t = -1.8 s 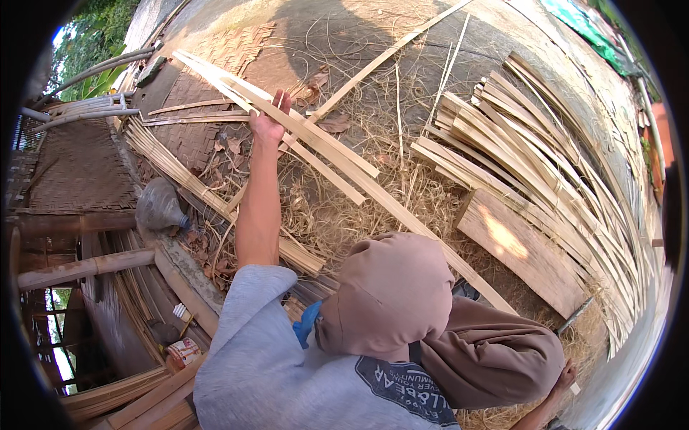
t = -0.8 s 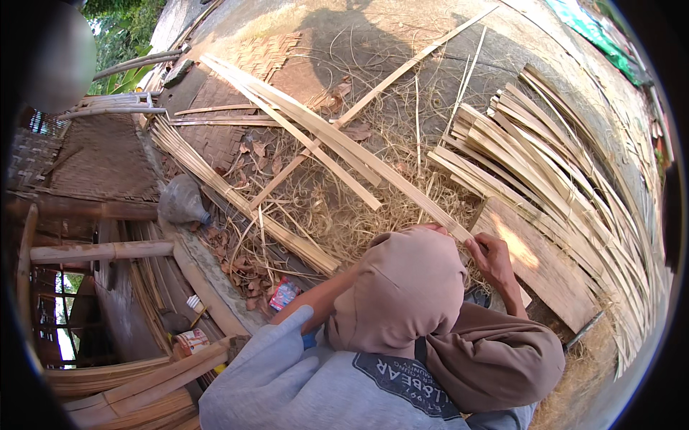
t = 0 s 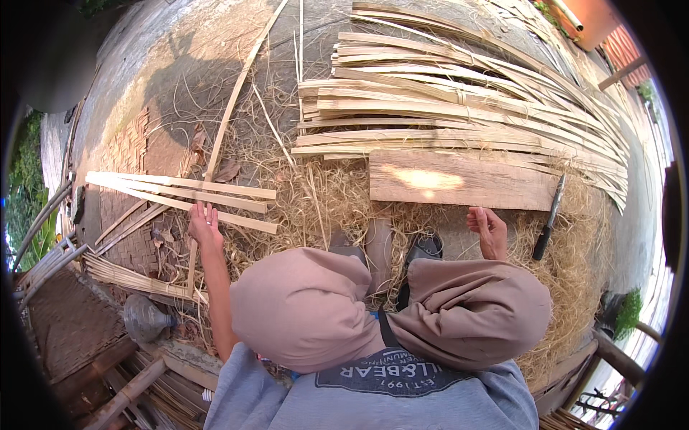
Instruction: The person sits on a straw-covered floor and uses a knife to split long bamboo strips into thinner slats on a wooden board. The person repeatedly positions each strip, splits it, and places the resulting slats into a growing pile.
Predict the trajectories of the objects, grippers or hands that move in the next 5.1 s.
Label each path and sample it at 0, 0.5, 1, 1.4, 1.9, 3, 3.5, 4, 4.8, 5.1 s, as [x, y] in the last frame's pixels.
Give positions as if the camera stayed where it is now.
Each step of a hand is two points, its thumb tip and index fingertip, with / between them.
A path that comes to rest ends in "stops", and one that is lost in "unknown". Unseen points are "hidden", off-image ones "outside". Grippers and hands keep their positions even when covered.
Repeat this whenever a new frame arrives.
long flat bamboo strip: [178, 204] [247, 205] stops
long flat bamboo strip: hidden hidden hidden [478, 78] [490, 183] [476, 187] [475, 179] [467, 181] [475, 181] [482, 184]
black-handled knife: [551, 216] [554, 209] [552, 248] [555, 298] [520, 203] [522, 202] [488, 205] [494, 204] [467, 212] [509, 198]
left hand: [190, 205]/[194, 204] [369, 122]/[361, 116] [348, 126]/[338, 120] [366, 96]/[364, 71] [370, 226]/[366, 211] [312, 245]/[307, 238] [329, 230]/[329, 217] [298, 238]/[298, 228] [367, 225]/[365, 211] [368, 228]/[366, 216]
right hand: [479, 209]/[473, 210] [535, 232]/[549, 231] [544, 255]/[537, 256] [549, 298]/[545, 299] [508, 209]/[508, 223] [510, 210]/[506, 229] [464, 225]/[473, 237] [484, 223]/[490, 237] [451, 228]/[461, 241] [490, 214]/[490, 232]

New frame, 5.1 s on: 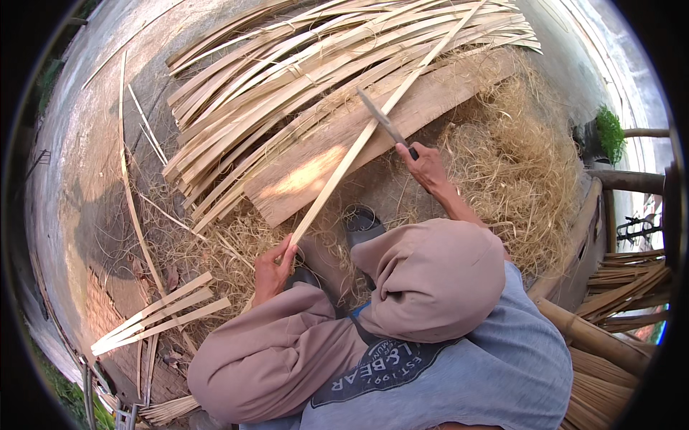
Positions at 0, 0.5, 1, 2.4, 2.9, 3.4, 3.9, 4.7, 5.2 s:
long flat bamboo strip: [368, 130] [362, 139] [364, 138] [349, 142] [344, 147] [349, 151] [342, 158] [353, 143] [359, 151]
black-handled knife: [392, 130] [349, 182] [337, 210] [377, 174] [357, 189] [395, 131] [422, 126] [363, 167] [397, 140]
left hand: [293, 247]/[287, 237] [277, 261]/[275, 251] [281, 264]/[270, 277] [253, 280]/[245, 296] [250, 284]/[243, 300] [286, 231]/[278, 230] [244, 278]/[247, 287] [308, 212]/[303, 233] [306, 220]/[302, 239]
right hand: [396, 151]/[411, 164] [375, 174]/[396, 176] [358, 201]/[381, 202] [384, 178]/[391, 198] [369, 201]/[380, 215] [396, 160]/[402, 155] [416, 138]/[431, 144] [379, 195]/[394, 195] [402, 167]/[413, 175]

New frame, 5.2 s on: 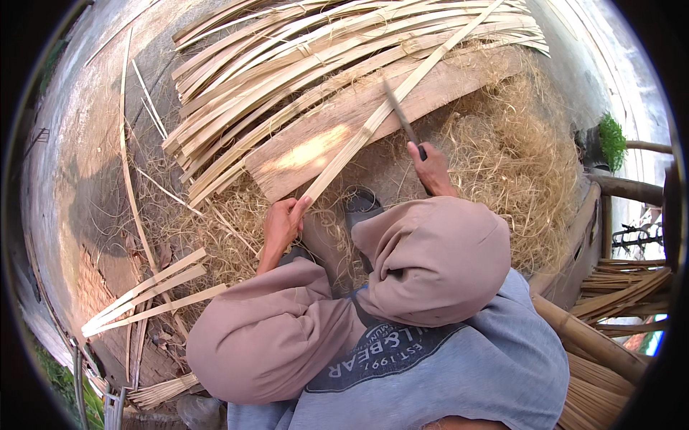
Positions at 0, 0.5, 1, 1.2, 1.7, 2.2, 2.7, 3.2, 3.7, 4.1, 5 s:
long flat bamboo strip: [366, 131] [366, 130] [365, 131] [365, 132] [375, 124] [376, 126] [372, 126] [377, 117] [380, 120] [376, 114] [364, 120]
black-handled knife: [405, 124] [407, 140] [389, 164] [406, 148] [415, 114] [382, 156] [363, 182] [459, 107] [455, 99] [439, 103] [378, 132]
left hand: [307, 197]/[301, 217] [290, 226]/[283, 239] [284, 230]/[280, 243] [286, 228]/[281, 240] [305, 217]/[296, 197] [307, 217]/[298, 201] [302, 211]/[295, 208] [298, 212]/[294, 211] [261, 258]/[254, 249] [247, 267]/[246, 265] [298, 207]/[282, 222]
right hand: [408, 151]/[418, 160] [408, 153]/[406, 172] [406, 167]/[407, 184] [405, 171]/[403, 190] [409, 141]/[422, 143] [403, 164]/[415, 164] [382, 196]/[393, 188] [438, 126]/[446, 133] [450, 121]/[457, 127] [429, 132]/[439, 133] [394, 161]/[405, 153]

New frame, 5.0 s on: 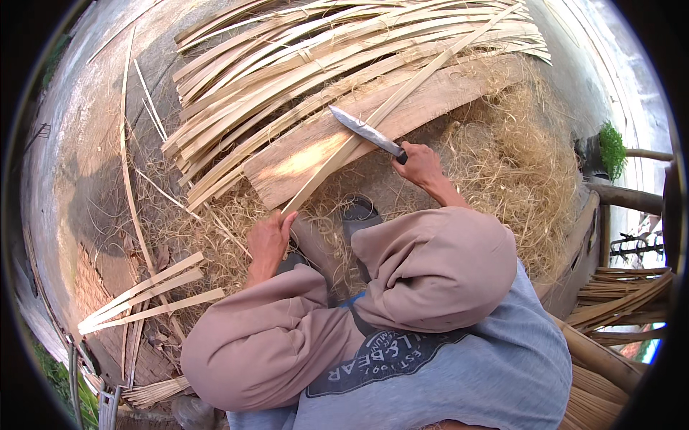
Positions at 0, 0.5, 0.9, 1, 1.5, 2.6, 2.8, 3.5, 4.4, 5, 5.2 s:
long flat bamboo strip: [365, 128] [373, 127] [370, 128] [372, 128] [375, 130] [387, 124] [385, 126] [386, 129] [386, 111] [394, 93] [395, 95]
black-handled knife: [379, 140] [384, 139] [432, 105] [428, 110] [394, 132] [469, 105] [388, 139] [372, 181] [380, 157] [357, 141] [315, 192]
left hand: [296, 214]/[280, 227] [289, 224]/[276, 237] [297, 215]/[288, 231] [293, 211]/[287, 232] [305, 209]/[295, 220] [305, 210]/[295, 226] [304, 207]/[298, 230] [299, 211]/[296, 231] [260, 120]/[239, 133] [394, 99]/[385, 101] [393, 100]/[391, 105]
right hand: [393, 170]/[405, 162] [402, 158]/[413, 156] [434, 112]/[447, 135] [428, 118]/[442, 141] [410, 149]/[424, 165] [456, 116]/[462, 142] [396, 155]/[412, 170] [380, 197]/[398, 198] [389, 181]/[390, 185] [361, 181]/[361, 184] [325, 204]/[334, 193]

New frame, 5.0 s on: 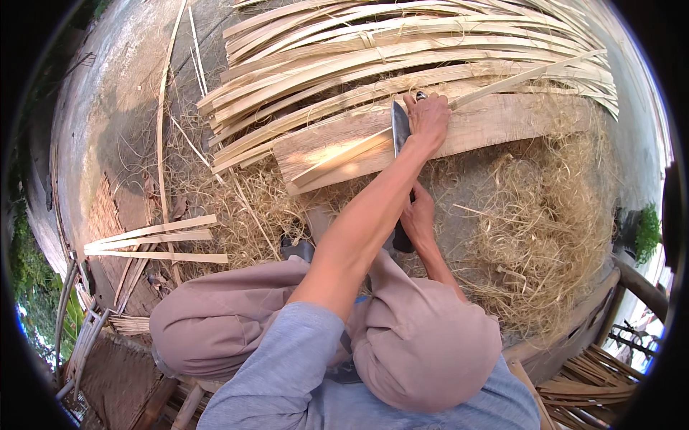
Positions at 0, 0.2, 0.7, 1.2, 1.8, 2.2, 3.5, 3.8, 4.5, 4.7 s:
black-handled knife: [401, 145] [342, 188] [323, 214] [360, 180] [352, 185] [398, 146] [313, 235] [379, 161] [322, 241] [393, 142]
left hand: [450, 110]/[441, 110] [450, 111]/[447, 115] [455, 111]/[447, 111] [460, 112]/[450, 111] [463, 110]/[455, 99] [449, 98]/[443, 101] [450, 105]/[446, 106] [457, 109]/[444, 101] [456, 112]/[445, 102] [459, 99]/[452, 89]
right hand: [392, 189]/[393, 190] [348, 204]/[361, 193] [354, 220]/[359, 205] [367, 211]/[369, 205] [366, 213]/[368, 204] [394, 192]/[396, 185] [359, 213]/[363, 201] [372, 207]/[377, 198] [372, 209]/[375, 202] [383, 208]/[384, 204]

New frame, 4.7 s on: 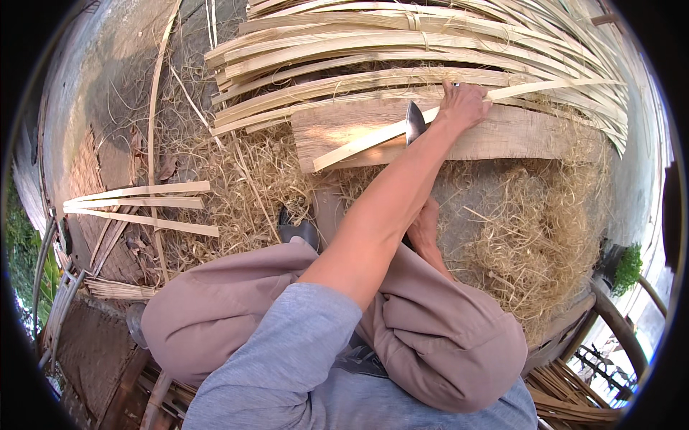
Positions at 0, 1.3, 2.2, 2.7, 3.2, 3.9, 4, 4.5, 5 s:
long flat bamboo strip: [484, 97] [484, 93] [480, 145] [470, 136] [461, 137] [468, 131] [462, 132] [450, 134] [455, 131]
black-handled knife: [416, 131] [327, 223] [498, 154] [471, 153] [499, 156] [468, 137] [432, 161] [384, 186] [420, 172]
left hand: [489, 103]/[483, 92] [487, 102]/[480, 97] [346, 202]/[341, 189] [336, 191]/[323, 208] [290, 209]/[281, 229] [303, 198]/[289, 217] [278, 211]/[269, 229] [311, 193]/[309, 175] [311, 189]/[307, 185]
right hand: [394, 198]/[394, 194] [383, 200]/[384, 198] [491, 167]/[493, 182] [466, 167]/[467, 187] [497, 165]/[491, 186] [468, 151]/[469, 175] [436, 180]/[447, 194] [386, 208]/[403, 211] [422, 193]/[436, 202]

